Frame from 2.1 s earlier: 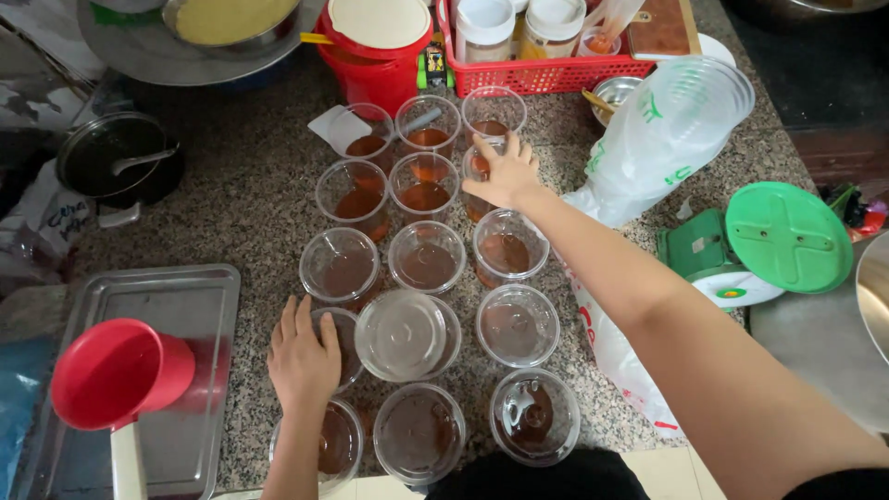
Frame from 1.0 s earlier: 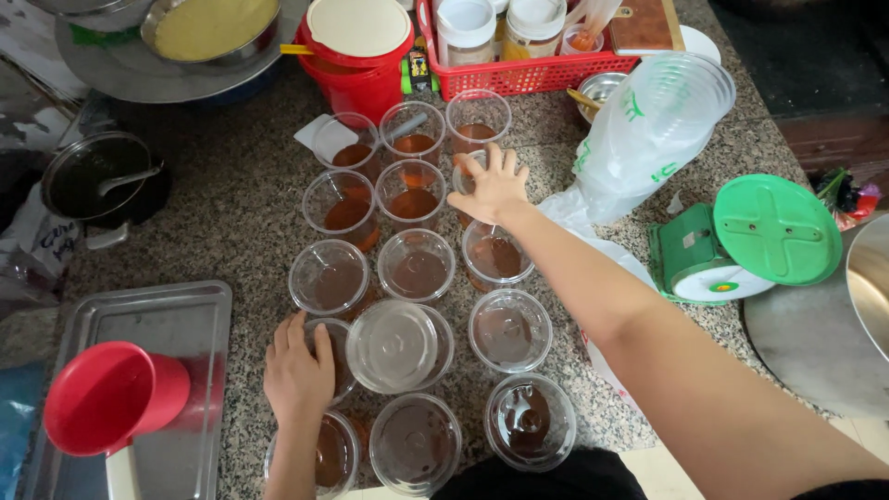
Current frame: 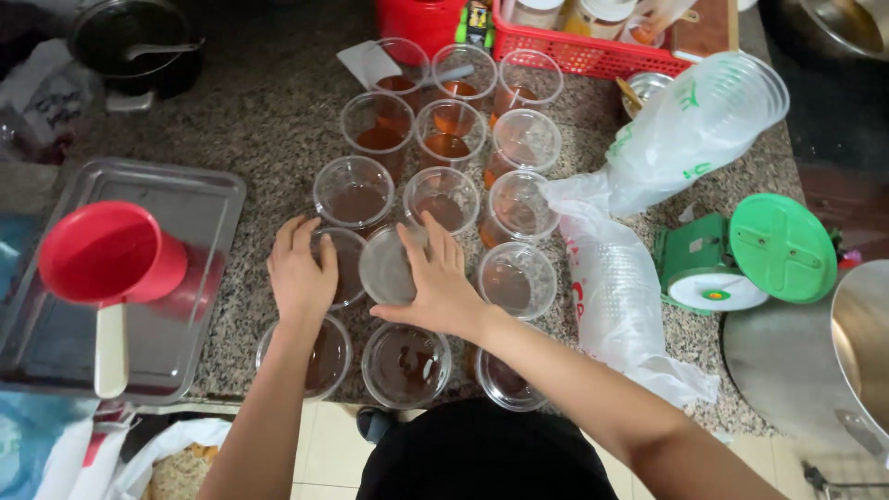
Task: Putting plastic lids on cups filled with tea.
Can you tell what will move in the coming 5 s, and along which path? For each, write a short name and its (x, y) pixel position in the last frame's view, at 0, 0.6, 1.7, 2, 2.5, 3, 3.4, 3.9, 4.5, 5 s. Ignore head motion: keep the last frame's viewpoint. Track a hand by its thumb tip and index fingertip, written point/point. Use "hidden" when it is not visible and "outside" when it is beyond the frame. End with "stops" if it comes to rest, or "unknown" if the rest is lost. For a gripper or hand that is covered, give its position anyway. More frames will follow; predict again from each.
stack of clear plastic lids: (396, 264) (412, 250) (382, 256) (331, 251) (337, 239) (339, 239) (341, 240) (343, 240) (342, 240) (350, 244)
clear plastic lid: hidden hidden (449, 266) (461, 207) (453, 134) (445, 133) (447, 134) (451, 138) (451, 139) (453, 149)
left hand: (324, 240)/(312, 223) (352, 285)/(347, 262) (372, 267)/(361, 247) (302, 243)/(304, 239) (306, 233)/(300, 229) (309, 233)/(306, 232) (314, 234)/(311, 232) (316, 233)/(312, 233) (315, 234)/(311, 231) (314, 243)/(329, 238)
right hand: (379, 312)/(402, 226) (400, 294)/(403, 254) (478, 238)/(459, 237) (487, 208)/(489, 203) (470, 120)/(483, 109) (435, 121)/(445, 105) (413, 141)/(415, 105) (422, 155)/(422, 122) (427, 132)/(436, 107) (407, 239)/(381, 238)

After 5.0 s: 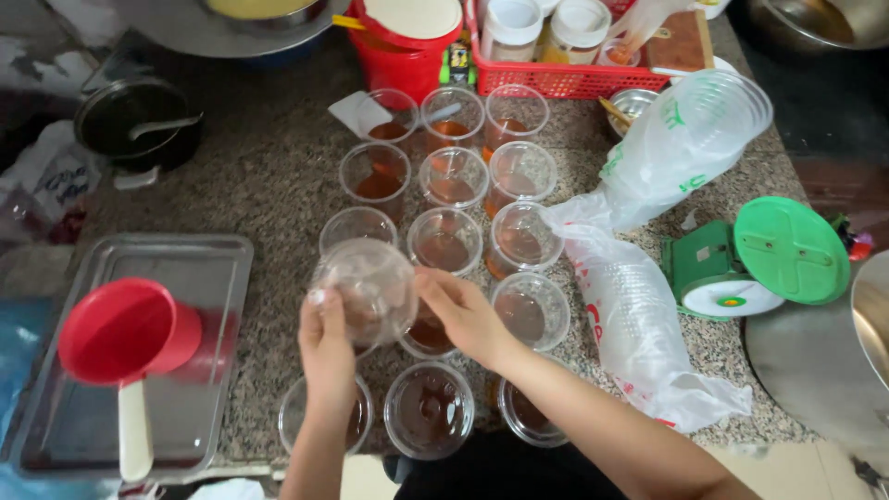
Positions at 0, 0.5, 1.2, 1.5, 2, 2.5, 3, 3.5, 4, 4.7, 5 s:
stack of clear plastic lids: (365, 292) (393, 321) (406, 343) (356, 356) (340, 337) (343, 335) (330, 327) (287, 319) stops
clear plastic lid: hidden hidden hidden (422, 340) (415, 293) (405, 285) (389, 267) (373, 173) stops
left hand: (330, 296)/(343, 288) (394, 339)/(367, 327) (425, 382)/(389, 339) (361, 380)/(296, 348) (319, 365)/(326, 335) (358, 345)/(354, 349) (363, 349)/(334, 331) (298, 342)/(276, 322) (299, 340)/(275, 315) stops
right hand: (423, 283)/(396, 283) (407, 361)/(400, 335) (434, 362)/(423, 366) (445, 341)/(426, 344) (469, 294)/(454, 304) (432, 302)/(447, 255) (361, 306)/(408, 217) (345, 198)/(353, 130) (334, 192)/(334, 146) (331, 190)/(329, 154) (328, 191)/(327, 157)

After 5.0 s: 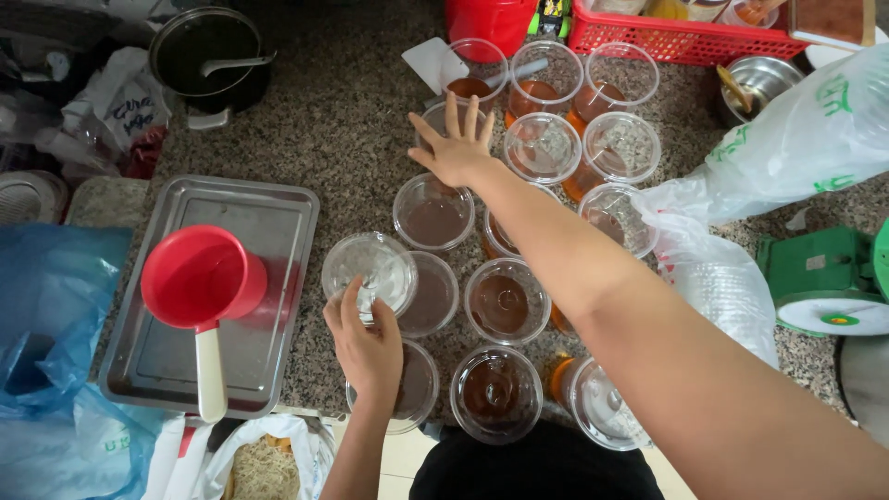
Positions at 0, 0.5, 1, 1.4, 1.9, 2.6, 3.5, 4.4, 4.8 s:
stack of clear plastic lids: (368, 276) (359, 275) (451, 334) (433, 361) (369, 424) (408, 424) (481, 433) (462, 407) (517, 394)
clear plastic lid: hidden hidden hidden hidden hidden hidden (546, 334) (566, 365) (608, 286)
left hand: (380, 302)/(358, 278) (361, 304)/(328, 279) (453, 375)/(435, 340) (465, 443)/(425, 368) (376, 481)/(365, 451) (449, 493)/(400, 446) (439, 381)/(445, 358) (422, 365)/(437, 361) (470, 353)/(477, 342)
right hand: (410, 151)/(411, 114) (437, 208)/(431, 193) (475, 354)/(451, 347) (462, 417)/(452, 403) outside/(384, 491) (447, 459)/(430, 452) (538, 281)/(516, 290) (496, 372)/(476, 352) (522, 338)/(527, 240)

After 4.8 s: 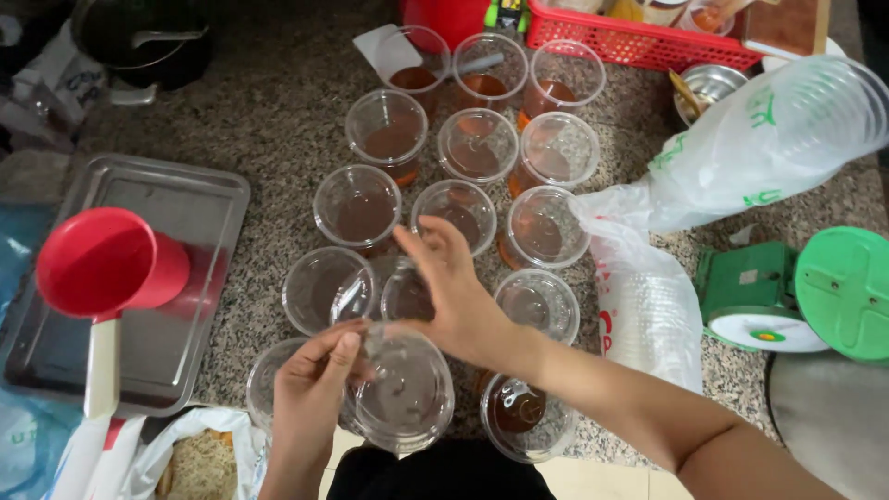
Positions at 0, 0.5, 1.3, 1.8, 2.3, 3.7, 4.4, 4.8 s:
stack of clear plastic lids: (397, 386) (351, 351) (236, 363) (250, 355) (294, 326) (263, 350) (285, 327) (204, 329)
clear plastic lid: (386, 285) (486, 171) (570, 65) (579, 67) stops
left hand: (352, 342)/(366, 331) (324, 307)/(341, 306) (228, 351)/(240, 344) (246, 341)/(258, 332) (276, 321)/(291, 315) (235, 412)/(243, 354) (267, 374)/(268, 347) (136, 336)/(149, 315)
right hand: (389, 331)/(401, 232) (462, 222)/(459, 141) (527, 85)/(544, 29) (535, 83)/(560, 29) (532, 85)/(558, 31) (281, 353)/(267, 341) (289, 359)/(285, 357) (354, 328)/(341, 344)

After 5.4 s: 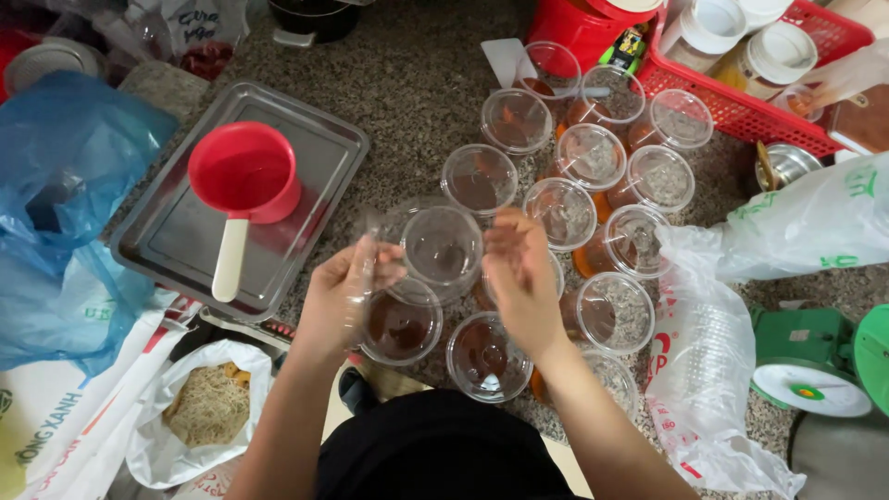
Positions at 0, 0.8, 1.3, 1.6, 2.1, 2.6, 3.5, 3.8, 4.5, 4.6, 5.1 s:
stack of clear plastic lids: (364, 275) (305, 252) (177, 277) (197, 269) (224, 246) (261, 253) (440, 225) (421, 234) (540, 61) (536, 67) (536, 68)
clear plastic lid: (428, 250) (585, 121) (591, 96) (590, 97) (594, 101) (597, 99) (607, 109) stops
left hand: (364, 243)/(391, 257) (348, 228)/(365, 253) (236, 249)/(262, 264) (247, 246)/(273, 260) (273, 234)/(294, 249) (305, 237)/(326, 253) (454, 254)/(471, 265) (446, 265)/(456, 278) (419, 237)/(395, 209) (418, 236)/(394, 209) (418, 238)/(398, 216)
right hand: (489, 261)/(496, 223) (559, 153)/(591, 80) (567, 110)/(589, 59) (566, 105)/(585, 63) (577, 91)/(582, 64) (577, 97)/(584, 67) (451, 281)/(464, 163) (430, 289)/(439, 170) (512, 70)/(557, 11) (510, 77)/(551, 25) (504, 73)/(525, 34)

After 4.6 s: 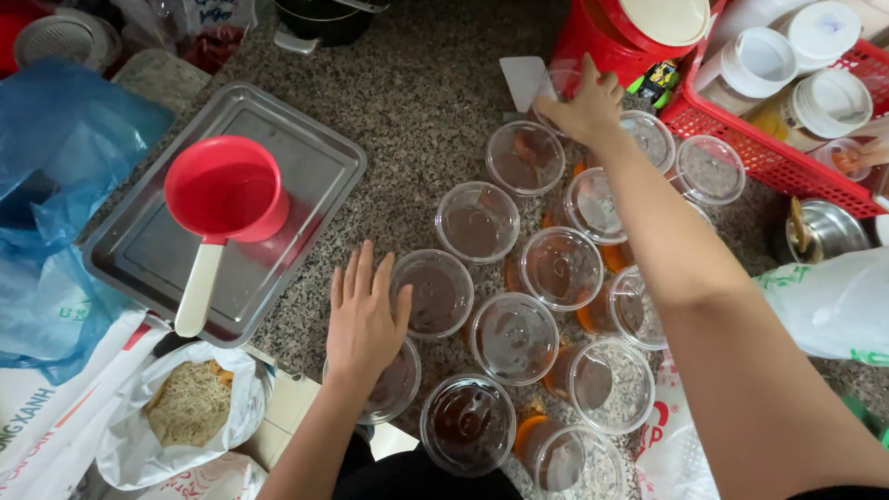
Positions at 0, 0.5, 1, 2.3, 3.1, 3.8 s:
stack of clear plastic lids: (569, 94) (570, 96) (564, 95) (571, 96) (569, 98) (611, 99)
left hand: (407, 287)/(385, 253) (406, 289)/(388, 260) (408, 294)/(390, 265) (408, 289)/(389, 266) (408, 293)/(390, 270) (427, 284)/(412, 260)
right hand: (538, 103)/(593, 48) (532, 99)/(561, 55) (539, 100)/(561, 62) (530, 107)/(576, 59) (534, 105)/(575, 63) (596, 117)/(649, 83)

